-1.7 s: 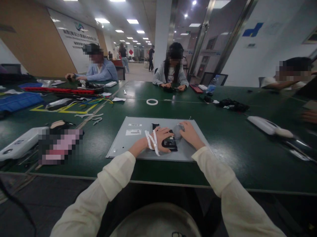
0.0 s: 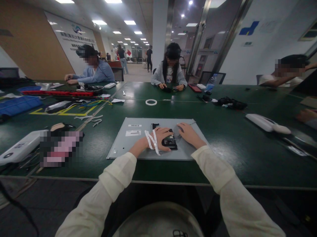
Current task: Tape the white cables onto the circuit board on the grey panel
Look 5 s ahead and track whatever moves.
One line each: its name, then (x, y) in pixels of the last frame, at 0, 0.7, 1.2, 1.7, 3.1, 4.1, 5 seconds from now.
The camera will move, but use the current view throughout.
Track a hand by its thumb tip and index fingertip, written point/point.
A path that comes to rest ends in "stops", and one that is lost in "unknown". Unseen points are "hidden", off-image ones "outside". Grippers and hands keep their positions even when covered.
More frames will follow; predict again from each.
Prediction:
white tape strip: (155, 140) (156, 140) (156, 140) (155, 140) (151, 133) (162, 121) (166, 127)
white tape strip: (151, 139) (152, 139) (152, 139) (151, 139) (146, 136) (139, 126) (145, 128)
white tape strip: (149, 141) (149, 141) (149, 141) (148, 140) (136, 132) (135, 131) (139, 133)
left hand: (170, 151)/(174, 134) (171, 151)/(174, 134) (170, 151)/(173, 133) (170, 152)/(174, 132) (155, 123)/(157, 117) (146, 115)/(145, 112) (159, 126)/(158, 129)
right hand: (180, 129)/(176, 125) (177, 129)/(175, 125) (176, 128)/(173, 126) (179, 129)/(177, 126) (160, 138)/(164, 145) (173, 125)/(175, 130) (174, 126)/(176, 131)

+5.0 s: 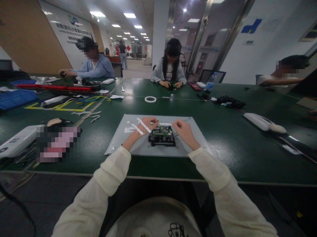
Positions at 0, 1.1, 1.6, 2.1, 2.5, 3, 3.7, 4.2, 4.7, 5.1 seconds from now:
white tape strip: (165, 124) (158, 143) (156, 140) (157, 142) (157, 142) (157, 142) (154, 136) stops
white tape strip: (144, 125) (141, 126) (141, 126) (140, 125) (141, 126) (140, 125) (139, 124) stops
white tape strip: (137, 129) (134, 126) (134, 126) (133, 126) (133, 126) stops
left hand: (158, 123)/(157, 125) (157, 138)/(154, 137) (155, 137)/(153, 137) (155, 137)/(153, 136) (155, 136)/(153, 136) (155, 136)/(153, 136) (155, 131)/(152, 131) (153, 132)/(151, 132) stops
right hand: (173, 123)/(175, 128) (167, 134)/(166, 133) (160, 150)/(158, 144) (162, 147)/(159, 141) (161, 145)/(157, 139) (162, 146)/(158, 138) (160, 146)/(156, 147) (159, 149)/(157, 149) stops

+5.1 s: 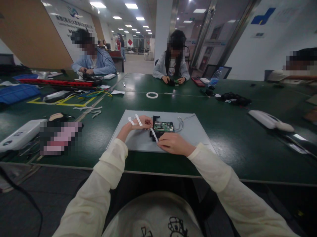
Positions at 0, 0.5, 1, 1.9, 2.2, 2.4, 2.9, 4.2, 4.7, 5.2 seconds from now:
white tape strip: (155, 135) (155, 136) (155, 138) (156, 138) (155, 138) (156, 138) (156, 139) (158, 146) stops
white tape strip: (138, 120) (139, 121) (139, 121) (139, 121) (139, 121) (140, 121) (140, 122) (158, 120) (171, 119) (172, 138)
white tape strip: (131, 121) (133, 122) (132, 122) (132, 122) (132, 122) (133, 122) (133, 122) (143, 129) (143, 130) (146, 133)
left hand: (152, 128)/(152, 128) (152, 130)/(152, 130) (150, 129)/(151, 127) (151, 130)/(150, 129) (151, 130)/(150, 129) (151, 130)/(150, 129) (151, 129)/(149, 129) (153, 117)/(152, 117) (155, 117)/(156, 117) (158, 119)/(159, 119)
right hand: (160, 146)/(158, 147) (160, 148)/(157, 148) (160, 146)/(159, 149) (161, 146)/(159, 149) (161, 144)/(159, 149) (160, 145)/(158, 149) (162, 139)/(159, 141) (166, 126)/(167, 129) (177, 121)/(179, 127) (174, 131)/(182, 135)

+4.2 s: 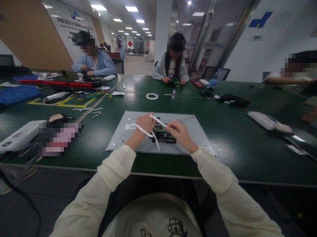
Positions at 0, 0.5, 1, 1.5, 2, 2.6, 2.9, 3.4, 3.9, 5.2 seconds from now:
white tape strip: (158, 121) (171, 120) (172, 139) (171, 140) (172, 140) (172, 140) (172, 141) (172, 140) (172, 139) (168, 142)
white tape strip: (143, 130) (144, 132) (146, 134) (146, 134) (147, 136) (148, 136) (148, 136) (147, 135) (147, 134) (141, 129)
left hand: (153, 118)/(152, 118) (155, 118)/(156, 118) (158, 121)/(159, 120) (168, 135)/(170, 134) (169, 143)/(169, 142) (169, 144)/(173, 139) (169, 145)/(173, 140) (168, 145)/(171, 140) (167, 145)/(170, 139) (146, 115)/(148, 112)
right hand: (166, 127)/(167, 130) (177, 122)/(179, 128) (174, 132)/(182, 136) (175, 135)/(179, 136) (175, 136)/(180, 138) (176, 137)/(180, 139) (178, 138)/(179, 140) (180, 136)/(183, 138) (180, 136)/(182, 138) (152, 127)/(154, 136)

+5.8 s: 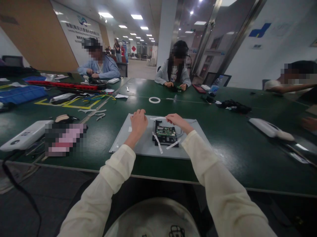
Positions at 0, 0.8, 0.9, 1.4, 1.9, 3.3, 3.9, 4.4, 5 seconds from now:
white tape strip: (158, 118) (159, 122) (159, 122) (159, 122) (158, 122) (157, 125) hidden hidden hidden
grey metal panel: (162, 136) (162, 136) (162, 136) (162, 136) (162, 136) (163, 138) (186, 134) (217, 136) (229, 138)
circuit board in black frame: (165, 134) (165, 134) (165, 134) (165, 134) (165, 134) (165, 134) (181, 126) (210, 128) (229, 134)
left hand: (143, 117)/(145, 114) (153, 122)/(154, 124) (154, 122)/(154, 124) (154, 122)/(155, 124) (153, 123)/(154, 123) (144, 120)/(145, 118) (147, 121)/(149, 120) (151, 124)/(151, 124) (152, 125)/(153, 124)
right hand: (166, 118)/(168, 122) (164, 124)/(165, 128) (164, 124)/(165, 128) (165, 123)/(166, 128) (161, 124)/(165, 128) (147, 156)/(140, 149) (158, 131)/(157, 126) (182, 123)/(183, 119) (199, 123)/(201, 121)

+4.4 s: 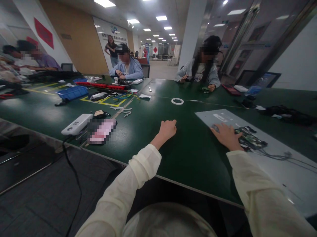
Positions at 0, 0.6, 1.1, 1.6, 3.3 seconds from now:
grey metal panel: (260, 150) (278, 155) (290, 158) (298, 160) hidden
circuit board in black frame: (251, 139) (281, 150) (287, 150) (309, 158) hidden
right hand: (210, 128)/(211, 124) (233, 131)/(236, 128) (241, 134)/(247, 133) (255, 134)/(263, 135) unknown

